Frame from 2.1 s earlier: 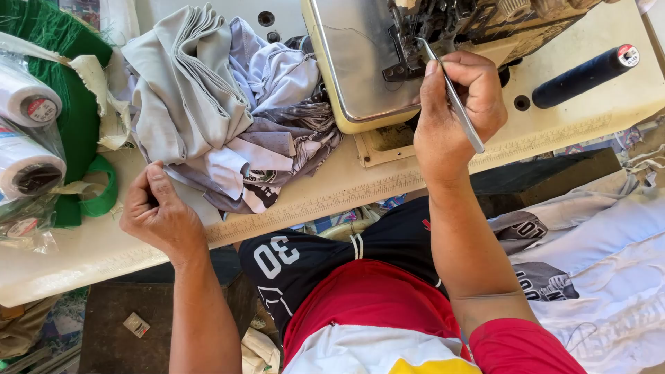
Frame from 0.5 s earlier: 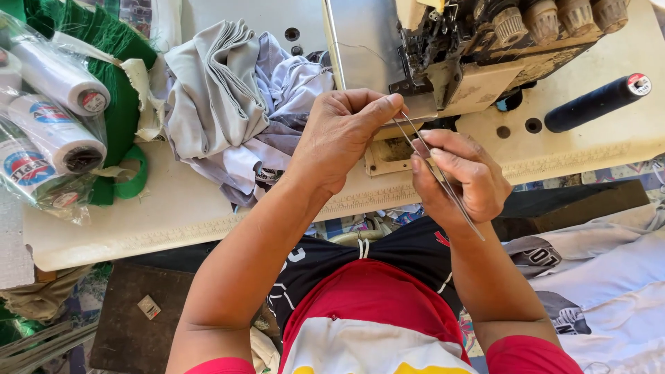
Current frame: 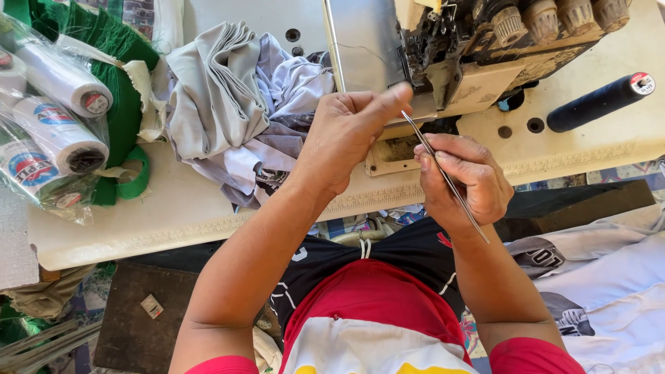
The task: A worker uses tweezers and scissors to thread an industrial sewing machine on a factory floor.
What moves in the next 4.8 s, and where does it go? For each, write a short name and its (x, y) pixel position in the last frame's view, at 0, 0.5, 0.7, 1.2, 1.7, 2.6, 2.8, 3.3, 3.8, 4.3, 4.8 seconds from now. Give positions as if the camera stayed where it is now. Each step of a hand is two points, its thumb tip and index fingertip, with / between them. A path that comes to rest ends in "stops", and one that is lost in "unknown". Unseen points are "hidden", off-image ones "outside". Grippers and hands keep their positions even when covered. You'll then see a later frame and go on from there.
metal tweezers: (445, 177) (451, 151) (447, 131) (440, 123) (441, 121) (441, 121) (441, 119) (441, 118) (448, 121) stops
left hand: (409, 92)/(410, 114) (311, 86)/(323, 95) (216, 115)/(223, 115) (153, 163)/(158, 157) stops
right hand: (423, 154)/(435, 159) (435, 127)/(447, 133) (435, 108)/(442, 112) (431, 101)/(439, 104) (431, 97)/(439, 99) (430, 97)/(437, 101) (431, 94)/(437, 99) (431, 92)/(436, 99) (436, 96)/(444, 102) stops

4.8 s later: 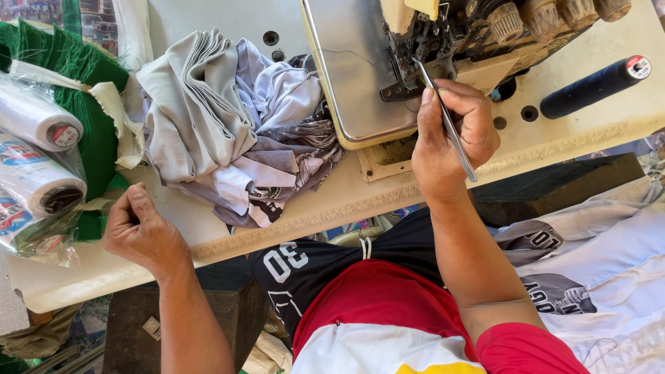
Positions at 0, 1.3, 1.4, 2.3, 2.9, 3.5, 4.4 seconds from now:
metal tweezers: (447, 119) (446, 122) (446, 122) (443, 120) (454, 131) (561, 213) hidden
left hand: (131, 189)/(139, 184) (130, 188)/(138, 185) (131, 189)/(137, 184) (131, 189)/(138, 185) (125, 192)/(131, 187) (454, 175)/(465, 158) (384, 70)/(378, 54)
right hand: (433, 93)/(440, 99) (431, 94)/(440, 100) (431, 92)/(440, 99) (428, 90)/(436, 99) (440, 104)/(447, 109) (550, 203)/(563, 207) (401, 89)/(416, 86)

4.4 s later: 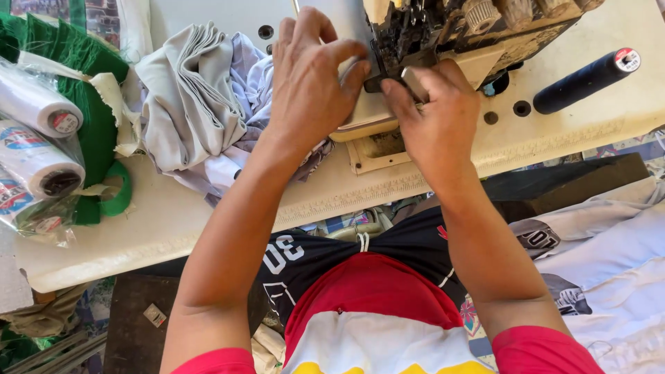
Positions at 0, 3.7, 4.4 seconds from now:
metal scissors: hidden (463, 278) (424, 240)
left hand: (367, 63)/(361, 47) (379, 235)/(361, 255) (405, 174)/(403, 178)
right hand: (384, 81)/(399, 79) (470, 326)/(449, 278) (442, 305)/(421, 264)

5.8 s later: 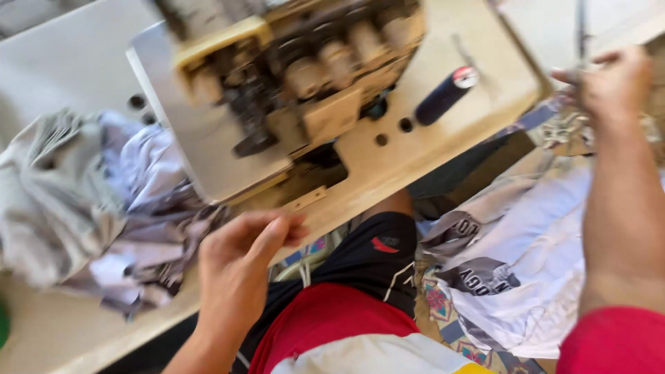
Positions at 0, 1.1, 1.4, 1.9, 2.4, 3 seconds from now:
metal tweezers: (464, 60) (484, 242) (394, 212) (393, 241) (392, 181) (457, 187)
left hand: (291, 221)/(301, 220) (289, 191)/(302, 182) (287, 193)/(297, 185) (294, 196)/(304, 187) (304, 218)/(315, 221) (292, 201)/(302, 199)
right hand: (563, 75)/(587, 68) (477, 260)/(475, 239) (344, 235)/(354, 209) (332, 243)/(345, 216) (331, 213)/(316, 192) (410, 191)/(371, 163)

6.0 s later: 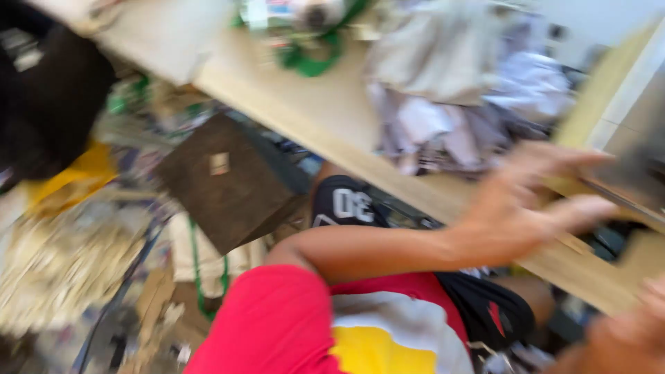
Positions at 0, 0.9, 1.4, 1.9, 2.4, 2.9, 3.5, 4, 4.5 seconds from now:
metal tweezers: hidden (653, 331) outside outside outside outside outside outside outside
left hand: (604, 208)/(613, 160) outside/(664, 228) (598, 185)/(604, 182) (528, 206)/(540, 205) (532, 207)/(542, 207) (531, 206)/(539, 206) (531, 203)/(540, 204) stops

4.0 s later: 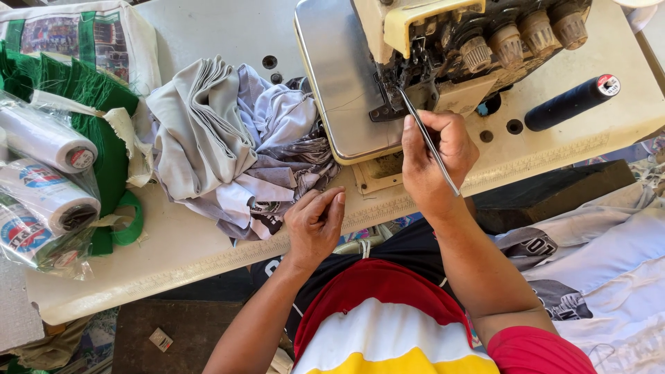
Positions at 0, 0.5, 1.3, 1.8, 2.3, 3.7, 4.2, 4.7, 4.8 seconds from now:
metal tweezers: (429, 140) (430, 137) (430, 140) (482, 174) (651, 231) (596, 90) stops
metal scissors: hidden hidden hidden hidden outside hidden hidden hidden (613, 273)
left hand: (338, 192)/(344, 187) (336, 192)/(344, 186) (336, 195)/(344, 189) (391, 198)/(367, 163) (507, 166)/(504, 168) (549, 186)/(553, 189) (494, 160)/(489, 171) (455, 160)/(452, 170) (451, 167)/(446, 175)
right hand: (414, 115)/(421, 122) (413, 115)/(420, 119) (411, 116)/(421, 120) (460, 148)/(465, 151) (620, 194)/(643, 196) (612, 167)/(609, 167) unknown

